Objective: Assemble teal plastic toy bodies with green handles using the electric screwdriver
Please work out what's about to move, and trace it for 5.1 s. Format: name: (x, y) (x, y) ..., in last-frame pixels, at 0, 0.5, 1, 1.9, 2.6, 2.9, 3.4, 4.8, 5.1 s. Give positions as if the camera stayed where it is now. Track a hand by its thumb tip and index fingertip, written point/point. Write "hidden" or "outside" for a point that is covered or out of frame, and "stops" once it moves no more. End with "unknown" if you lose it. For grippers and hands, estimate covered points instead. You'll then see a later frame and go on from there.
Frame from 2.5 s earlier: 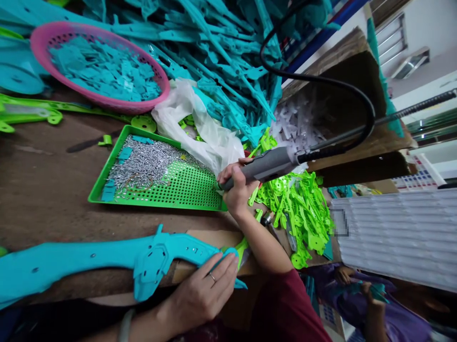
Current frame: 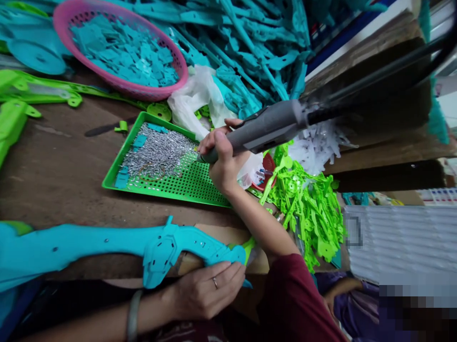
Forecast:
grey electric screwdriver: (257, 131) (314, 294) (312, 260) (247, 132) outside hidden hidden (320, 153) (320, 153)
teal toy bow with green limbs: (159, 247) (154, 248) (160, 244) (163, 245) (150, 251) (151, 258) (155, 257) (136, 282) (151, 282)
left hand: (231, 291)/(244, 276) (227, 291)/(235, 292) (229, 288)/(241, 279) (235, 294)/(237, 285) (225, 280)/(237, 268) (226, 281)/(240, 271) (228, 281)/(241, 271) outside/(21, 265) outside/(44, 251)
right hand: (223, 124)/(228, 119) (237, 280)/(254, 253) (241, 252)/(232, 212) (206, 125)/(213, 115) outside/(317, 323) unknown

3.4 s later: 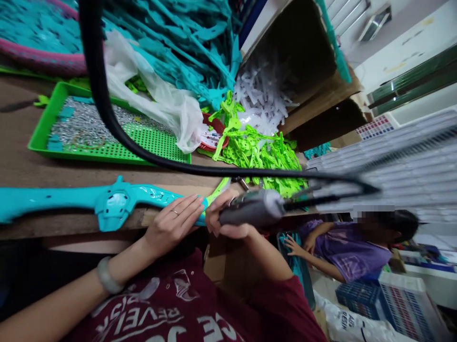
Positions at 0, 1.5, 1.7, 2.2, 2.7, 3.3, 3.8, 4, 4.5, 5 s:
teal toy bow with green limbs: (113, 202) (82, 199) (93, 191) (55, 192) (98, 205) (95, 249) (44, 250) (80, 244) (63, 267) (76, 264)
left hand: (197, 219)/(206, 207) outside outside outside unknown

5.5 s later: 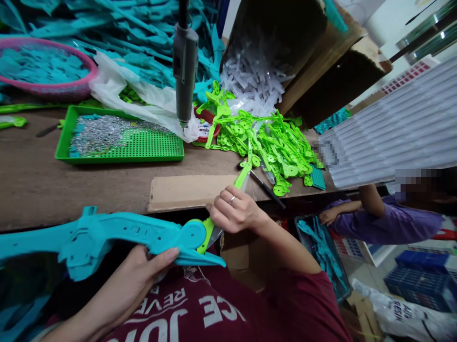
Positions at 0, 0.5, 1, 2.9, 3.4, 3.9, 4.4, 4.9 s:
teal toy bow with green limbs: (84, 242) (80, 245) (76, 235) hidden hidden (183, 196) (173, 195) (162, 189)
small black-handled hammer: (263, 184) (263, 184) (263, 184) hidden (216, 190) (225, 168) outside outside
left hand: (185, 250)/(180, 252) (166, 258)/(170, 252) (177, 241)/(174, 221) unknown
right hand: (206, 208)/(215, 209) (200, 198)/(199, 192) (215, 198)/(218, 201) unknown

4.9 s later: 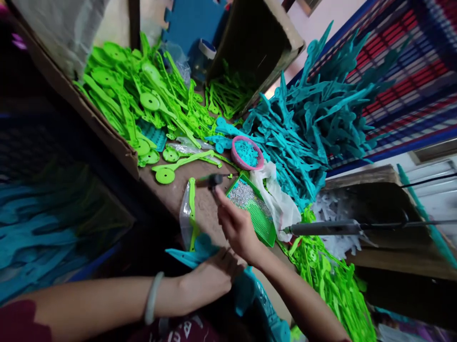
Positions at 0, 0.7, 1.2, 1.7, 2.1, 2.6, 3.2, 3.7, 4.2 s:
teal toy bow with green limbs: (245, 285) (239, 300) (237, 300) (226, 289) (239, 292) (233, 297) (231, 291) (227, 290) (237, 297)
small black-handled hammer: (218, 193) (276, 284) (281, 290) stops
left hand: (229, 271)/(242, 263) (208, 276)/(233, 276) (244, 309)/(254, 298) (239, 305)/(247, 293) (250, 309)/(254, 301) (239, 307)/(245, 297) (241, 304)/(247, 295) (241, 302)/(247, 292) (233, 299)/(251, 292)
right hand: (214, 209)/(205, 191) (261, 275)/(255, 260) (279, 235)/(279, 232) (288, 233)/(286, 234) (319, 266)/(315, 263) (272, 333)/(265, 331) (264, 326)/(259, 325) (257, 317)/(250, 315) outside

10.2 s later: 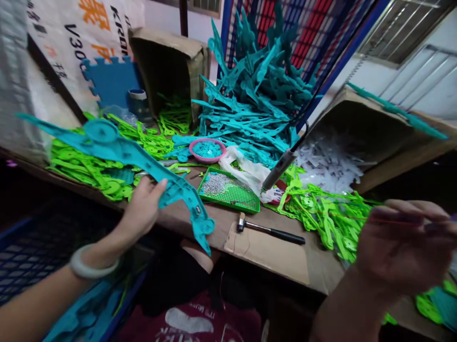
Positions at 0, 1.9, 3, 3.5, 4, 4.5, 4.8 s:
teal toy half shell: (154, 173) (215, 220) (203, 214) (204, 220) (201, 223) stops
thin red wire with switch: (371, 202) (265, 272) (253, 252) (255, 254) (260, 262) stops
left hand: (170, 177)/(165, 182) (205, 258)/(201, 255) (205, 224)/(204, 221) (209, 241)/(209, 232) (209, 252)/(207, 243) (212, 260)/(208, 250) (211, 260)/(208, 249)
right hand: (444, 213)/outside (206, 268)/(202, 266) (225, 245)/(221, 247) (224, 249)/(222, 254) (231, 268)/(230, 274) (240, 264)/(238, 275) (234, 266)/(234, 275)

